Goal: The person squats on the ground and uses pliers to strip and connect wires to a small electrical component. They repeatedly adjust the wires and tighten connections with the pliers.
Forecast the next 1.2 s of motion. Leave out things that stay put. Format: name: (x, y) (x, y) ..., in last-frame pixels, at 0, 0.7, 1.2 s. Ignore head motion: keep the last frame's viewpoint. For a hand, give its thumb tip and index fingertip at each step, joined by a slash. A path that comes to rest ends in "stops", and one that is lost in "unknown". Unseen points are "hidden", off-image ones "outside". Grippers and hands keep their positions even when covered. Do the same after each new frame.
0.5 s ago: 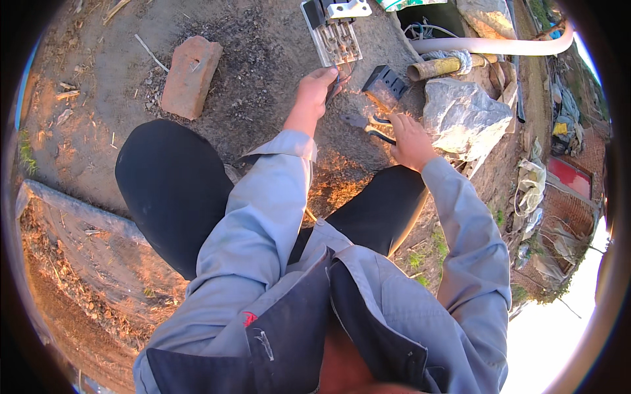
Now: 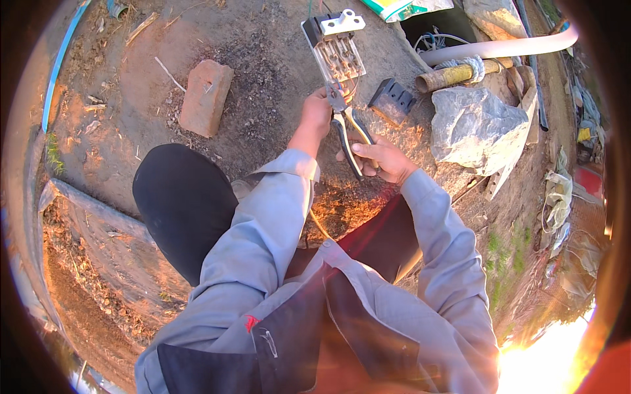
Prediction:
pliers with black and yellow handles: (346, 123) (355, 109) (330, 112)
right hand: (355, 146)/(343, 141) (373, 122)/(354, 116) (332, 125)/(310, 122)

